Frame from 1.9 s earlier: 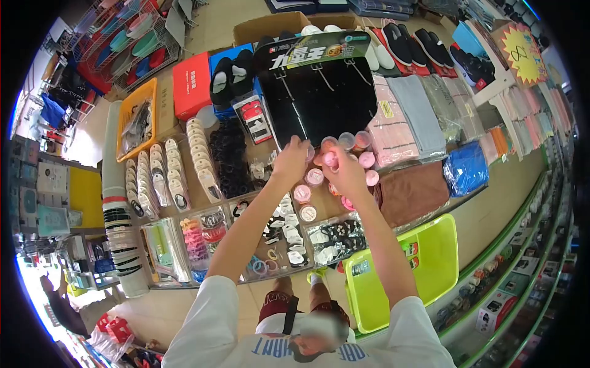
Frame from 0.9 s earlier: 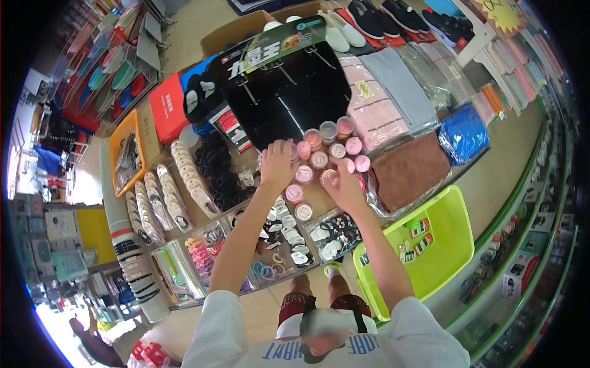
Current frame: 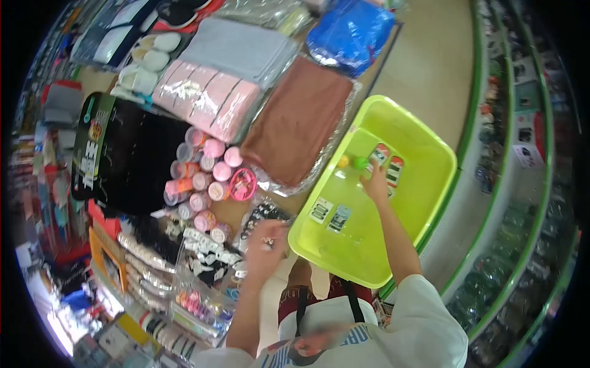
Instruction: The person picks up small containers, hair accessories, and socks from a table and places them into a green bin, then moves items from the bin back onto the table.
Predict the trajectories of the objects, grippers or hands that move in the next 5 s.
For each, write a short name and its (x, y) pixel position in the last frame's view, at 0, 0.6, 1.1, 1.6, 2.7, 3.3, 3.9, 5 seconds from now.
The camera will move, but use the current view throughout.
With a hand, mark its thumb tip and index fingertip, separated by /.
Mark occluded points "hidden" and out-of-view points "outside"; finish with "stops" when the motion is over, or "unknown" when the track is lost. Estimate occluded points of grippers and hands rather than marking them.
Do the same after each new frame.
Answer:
small jar with green lid: (360, 164) (370, 203) (390, 202) (230, 227) (223, 220) stops
small jar with yellow lid: (344, 163) (348, 185) (352, 212) (200, 229) (207, 213) stops
left hand: (280, 232)/(278, 222) (348, 168)/(347, 160) (351, 223)/(346, 203) (210, 234)/(193, 224) (206, 226)/(194, 213) (269, 303)/(269, 297) (356, 211)/(351, 206) (373, 205)/(367, 199)
right hand: (363, 177)/(372, 163) (369, 212)/(379, 201) (392, 212)/(400, 200) (234, 238)/(231, 212) (224, 237)/(219, 210) (320, 283)/(319, 276) (363, 217)/(366, 218) (361, 200)/(375, 197)

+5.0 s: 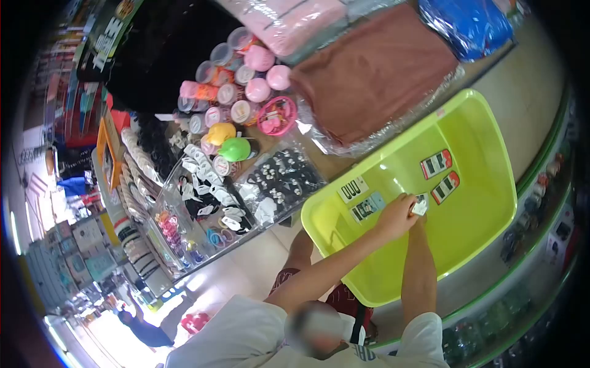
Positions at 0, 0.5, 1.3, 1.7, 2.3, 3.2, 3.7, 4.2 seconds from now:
small pale hair clip with tag: (417, 208) (333, 249) (158, 185) (168, 134) (167, 130) hidden hidden hidden
white card of black hair clips: (421, 202) (412, 211) (136, 150) (154, 161) (160, 155) (154, 108) (161, 105) (160, 102)
left hand: (416, 215)/(413, 205) (324, 262)/(323, 245) (152, 196)/(152, 189) (172, 145)/(170, 142) (166, 142)/(168, 139) (156, 242)/(155, 234) (159, 245)/(156, 238) (164, 247)/(163, 239)
right hand: (400, 200)/(413, 204) (406, 215)/(410, 213) (131, 171)/(134, 162) (147, 177)/(149, 167) (153, 175)/(155, 164) (154, 114)/(159, 107) (162, 115)/(165, 99) (162, 116)/(161, 96)

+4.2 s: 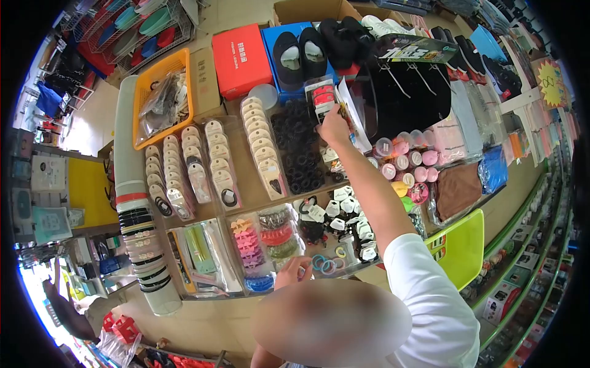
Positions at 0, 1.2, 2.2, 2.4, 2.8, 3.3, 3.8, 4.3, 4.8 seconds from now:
blue card of black hair clips: (398, 259) (398, 259) (405, 265) (423, 267) (459, 257) (370, 166) (324, 122) (332, 121) hidden
cream card of black snap clips: (397, 248) (397, 248) hidden hidden (423, 278) (343, 270) (319, 263) (321, 172) (334, 125)
left hand: (311, 269)/(310, 260) (433, 283)/(432, 278) (405, 250)/(404, 248) (424, 254)/(424, 252) (420, 280)/(421, 274) (337, 274)/(333, 266) (309, 266)/(306, 260) (312, 173)/(309, 167) (332, 116)/(329, 108)
right hand: (319, 126)/(336, 111) (425, 274)/(422, 275) (406, 266)/(409, 265) (422, 268)/(425, 268) (456, 261)/(461, 256) (380, 168)/(385, 155) (327, 111)/(327, 110) (349, 154)/(348, 145) (388, 286)/(387, 283)

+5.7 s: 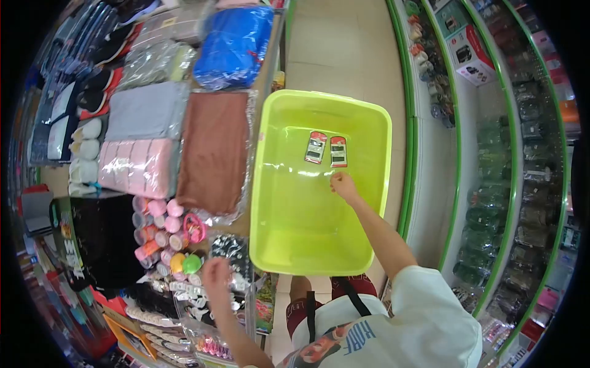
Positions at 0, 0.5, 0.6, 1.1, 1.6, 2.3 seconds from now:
red pack of black bobby pins: (316, 147) (316, 146) (317, 146) (311, 155) (225, 276) (132, 286)
red pack of black bobby pins: (338, 152) (338, 150) (336, 150) (331, 161) (313, 224) (226, 324)
left hand: (223, 265)/(223, 262) (316, 155)/(305, 146) (317, 155)/(305, 146) (315, 162)/(308, 158) (234, 297)/(227, 285) (141, 293)/(139, 294)
right hand: (328, 179)/(333, 178) (332, 161)/(350, 157) (331, 162)/(349, 157) (329, 167)/(332, 169) (319, 231)/(317, 235) (235, 333)/(235, 331)

